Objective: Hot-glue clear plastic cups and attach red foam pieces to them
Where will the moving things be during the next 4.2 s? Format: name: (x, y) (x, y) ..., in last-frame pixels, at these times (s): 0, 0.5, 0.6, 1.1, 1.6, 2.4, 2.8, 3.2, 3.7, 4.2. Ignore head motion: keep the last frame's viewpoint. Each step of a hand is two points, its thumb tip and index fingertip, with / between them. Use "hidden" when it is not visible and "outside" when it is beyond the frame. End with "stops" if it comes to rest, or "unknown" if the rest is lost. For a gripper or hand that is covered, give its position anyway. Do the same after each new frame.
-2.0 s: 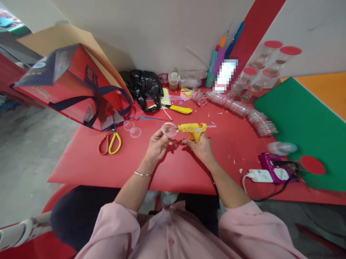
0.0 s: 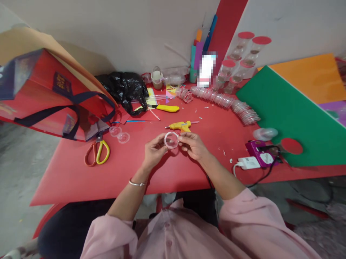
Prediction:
yellow hot glue gun: (181, 126) (181, 126) (181, 126) (181, 126) (182, 126) (173, 136) (171, 138) (179, 127) (177, 123) (177, 125)
small clear plastic cup: (171, 140) (176, 144) (176, 141) (160, 134) (157, 130) (136, 128) (132, 128) (136, 128) (149, 128) (148, 129)
left hand: (173, 146)/(170, 135) (177, 150)/(175, 137) (175, 148)/(174, 135) (157, 136)/(159, 132) (153, 132)/(154, 127) (132, 131)/(133, 125) (126, 131)/(129, 125) (136, 132)/(135, 126) (148, 133)/(148, 126) (148, 134)/(146, 125)
right hand: (177, 137)/(180, 137) (179, 136)/(180, 136) (179, 135)/(181, 136) (179, 132)/(186, 130) (179, 136)/(190, 130) (180, 133)/(186, 136) (170, 153)/(178, 143) (179, 144)/(180, 138) (181, 127)/(179, 133) (179, 129)/(178, 134)

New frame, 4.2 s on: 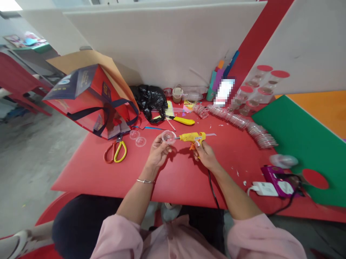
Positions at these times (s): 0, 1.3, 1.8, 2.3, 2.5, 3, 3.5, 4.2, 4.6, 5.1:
left hand: (168, 142)/(166, 134) (170, 144)/(167, 135) (169, 144)/(168, 136) (168, 145)/(172, 139) (168, 145)/(172, 138) (169, 144)/(166, 135) stops

